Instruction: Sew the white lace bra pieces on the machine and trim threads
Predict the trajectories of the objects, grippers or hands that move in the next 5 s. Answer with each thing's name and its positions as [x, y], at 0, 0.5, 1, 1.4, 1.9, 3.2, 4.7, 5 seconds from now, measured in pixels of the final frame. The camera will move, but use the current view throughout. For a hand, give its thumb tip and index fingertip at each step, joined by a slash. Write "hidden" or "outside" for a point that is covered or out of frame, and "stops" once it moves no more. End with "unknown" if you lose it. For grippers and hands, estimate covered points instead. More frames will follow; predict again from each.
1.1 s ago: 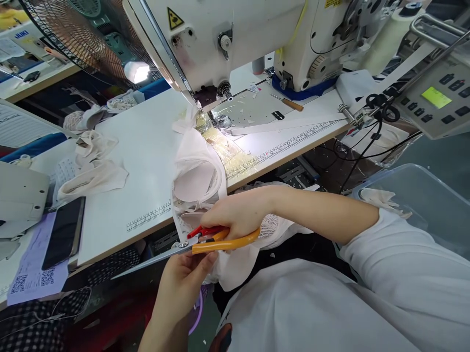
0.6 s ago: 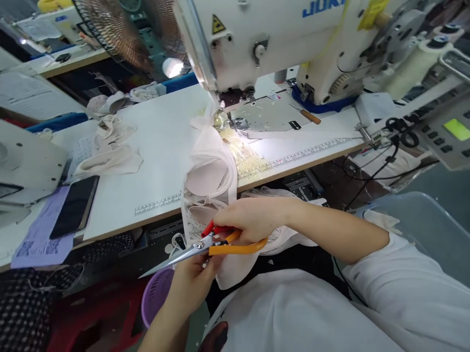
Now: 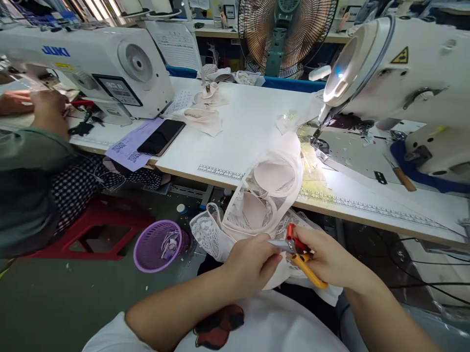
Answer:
orange and red handled scissors: [295, 254] [294, 268] [282, 267] [282, 268] [330, 290] [366, 268] [319, 288] [352, 265]
white lace bra: [273, 271] [262, 253] [261, 258] [262, 260] [269, 254] [284, 263] [276, 269] [301, 281]
left hand: [276, 257]/[283, 264] [259, 230]/[253, 234] [265, 236]/[256, 243] [266, 237]/[258, 244] [283, 276]/[286, 284] [256, 252]/[254, 255] [271, 234]/[279, 220] [294, 247]/[308, 229]
right hand: [293, 255]/[300, 255] [293, 294]/[293, 290] [272, 286]/[288, 285] [269, 283]/[287, 284] [310, 299]/[309, 288] [347, 262]/[346, 261] [301, 287]/[312, 285] [318, 261]/[325, 252]

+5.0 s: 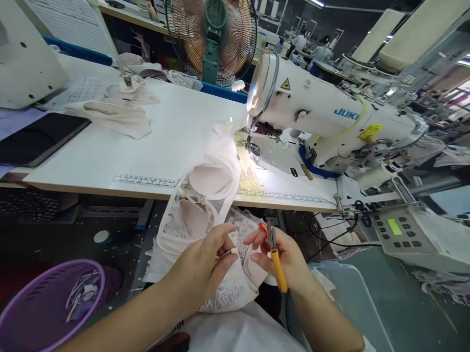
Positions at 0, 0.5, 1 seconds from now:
orange and red handled scissors: [274, 252] [255, 231] [277, 190]
white lace bra: [234, 285] [232, 278] [221, 254]
left hand: [228, 252]/[237, 230] [228, 246]/[231, 246] [206, 221]/[199, 220]
right hand: [249, 257]/[256, 248] [230, 245]/[241, 236] [274, 196]/[282, 198]

